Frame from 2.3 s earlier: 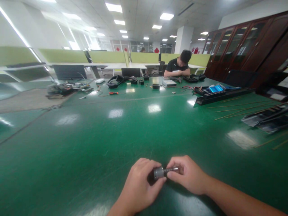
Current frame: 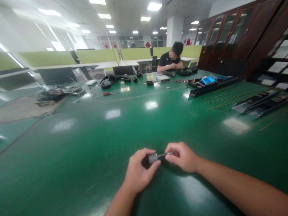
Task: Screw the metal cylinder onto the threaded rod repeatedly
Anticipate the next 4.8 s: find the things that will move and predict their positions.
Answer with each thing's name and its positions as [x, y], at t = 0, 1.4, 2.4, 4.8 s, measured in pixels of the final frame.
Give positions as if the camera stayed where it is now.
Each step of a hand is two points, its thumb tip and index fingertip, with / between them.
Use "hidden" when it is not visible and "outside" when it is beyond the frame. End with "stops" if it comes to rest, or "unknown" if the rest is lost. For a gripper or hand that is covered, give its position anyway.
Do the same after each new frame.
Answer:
right hand: [166, 158]/[168, 159] [167, 154]/[168, 154] [171, 136]/[173, 148] [174, 206]/[159, 193]

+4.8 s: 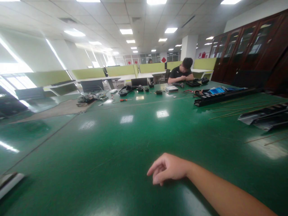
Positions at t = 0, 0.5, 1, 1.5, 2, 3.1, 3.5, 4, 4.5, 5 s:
metal cylinder with threaded rod: hidden hidden [92, 161] [150, 154] [151, 156] stops
right hand: [155, 186]/[147, 177] [154, 187]/[147, 177] [157, 161]/[153, 156] [164, 157]/[158, 148] [160, 161]/[156, 156] [157, 161]/[155, 161] stops

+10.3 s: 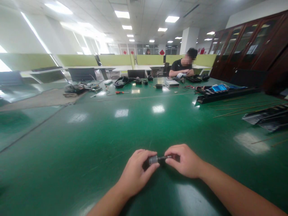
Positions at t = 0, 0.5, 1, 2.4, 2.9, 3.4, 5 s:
small dark metal nut: [166, 158] [167, 156] [168, 154] [163, 158] [162, 159] [158, 172] hidden
right hand: [167, 161]/[165, 161] [167, 160]/[166, 160] [168, 157]/[167, 158] [163, 162]/[161, 161] [163, 164]/[161, 163] [159, 182]/[153, 172] [167, 201]/[155, 185]

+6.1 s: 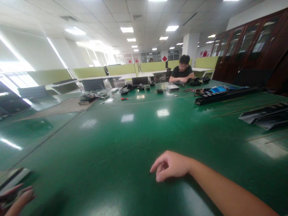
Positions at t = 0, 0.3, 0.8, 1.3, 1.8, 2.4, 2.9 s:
metal cylinder with threaded rod: hidden [110, 139] [149, 156] stops
right hand: [157, 185]/[150, 175] [156, 162]/[154, 159] [158, 162]/[156, 156] [157, 163]/[154, 158] [156, 161]/[153, 160] stops

